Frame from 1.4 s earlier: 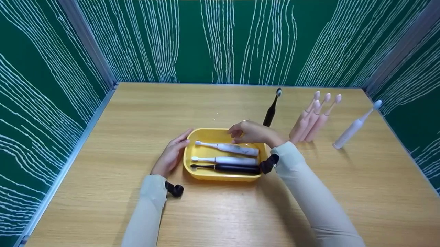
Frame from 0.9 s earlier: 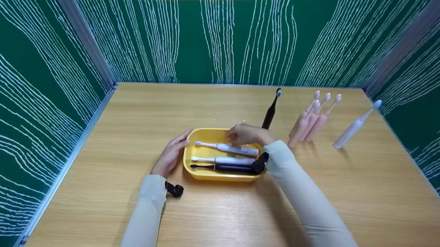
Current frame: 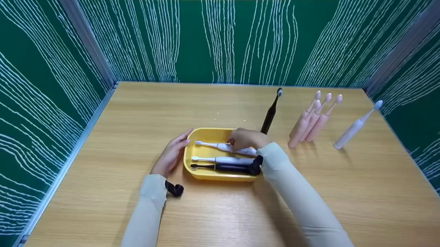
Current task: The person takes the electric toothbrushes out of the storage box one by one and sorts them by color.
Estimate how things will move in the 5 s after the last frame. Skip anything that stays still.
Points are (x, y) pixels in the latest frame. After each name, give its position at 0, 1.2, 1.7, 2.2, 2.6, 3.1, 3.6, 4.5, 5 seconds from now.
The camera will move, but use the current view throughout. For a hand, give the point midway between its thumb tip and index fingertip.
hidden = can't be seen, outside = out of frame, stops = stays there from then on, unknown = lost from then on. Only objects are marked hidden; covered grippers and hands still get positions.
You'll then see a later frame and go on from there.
white electric toothbrush: (228, 148) (228, 148) (228, 148) (228, 148) (228, 147) (229, 146) (229, 144) (232, 143) (236, 140)

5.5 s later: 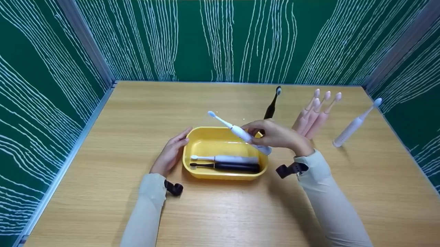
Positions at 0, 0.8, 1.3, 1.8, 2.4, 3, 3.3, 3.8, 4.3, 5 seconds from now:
white electric toothbrush: (241, 133) (256, 127) (269, 126) (282, 123) (302, 124) (322, 124) (326, 125) (335, 127) (342, 130) (352, 133)
right hand: (253, 135) (267, 131) (280, 130) (294, 129) (311, 128) (329, 129) (333, 129) (341, 131) (348, 133) (358, 135)

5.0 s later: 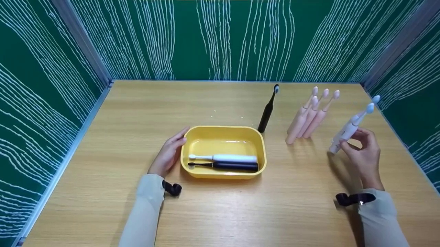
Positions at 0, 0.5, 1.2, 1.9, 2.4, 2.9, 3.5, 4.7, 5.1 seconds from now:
white electric toothbrush: (350, 130) (355, 132) (360, 131) stops
right hand: (356, 132) (361, 134) (367, 131) (368, 131) (370, 131) (377, 129) (371, 123) (290, 124) (270, 125)

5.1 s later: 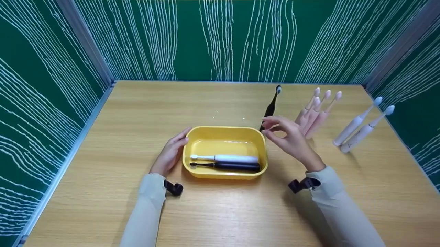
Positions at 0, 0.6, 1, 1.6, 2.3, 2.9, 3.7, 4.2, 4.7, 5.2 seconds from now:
right hand: (272, 125) (252, 127) (243, 134) (237, 147) (236, 155) (237, 157) (239, 156) (241, 157) (241, 155) (242, 152)

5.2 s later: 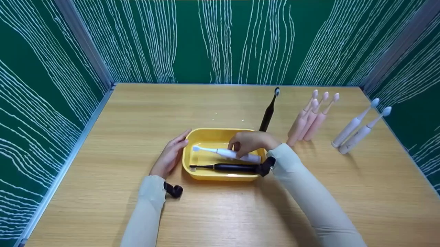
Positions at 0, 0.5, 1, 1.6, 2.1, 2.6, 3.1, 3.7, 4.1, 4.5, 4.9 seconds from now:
white electric toothbrush: (227, 153) (228, 149) (232, 144) (238, 141) (251, 140) (268, 135) (288, 127) (312, 120) (328, 121) (341, 124) (352, 127)
right hand: (242, 154) (242, 151) (247, 146) (253, 143) (266, 143) (282, 138) (300, 131) (321, 127) (334, 127) (345, 129) (355, 132)

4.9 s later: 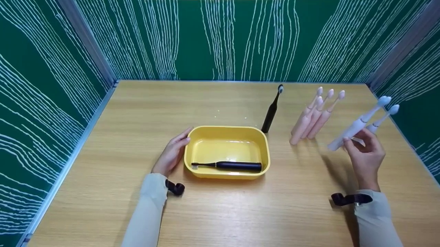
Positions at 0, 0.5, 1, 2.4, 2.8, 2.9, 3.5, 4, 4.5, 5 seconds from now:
white electric toothbrush: (357, 126) (361, 132) (374, 134) (376, 137) stops
right hand: (360, 131) (366, 136) (378, 137) (382, 140) (382, 139) (383, 139) (387, 137) (392, 137) (379, 131) (343, 131)

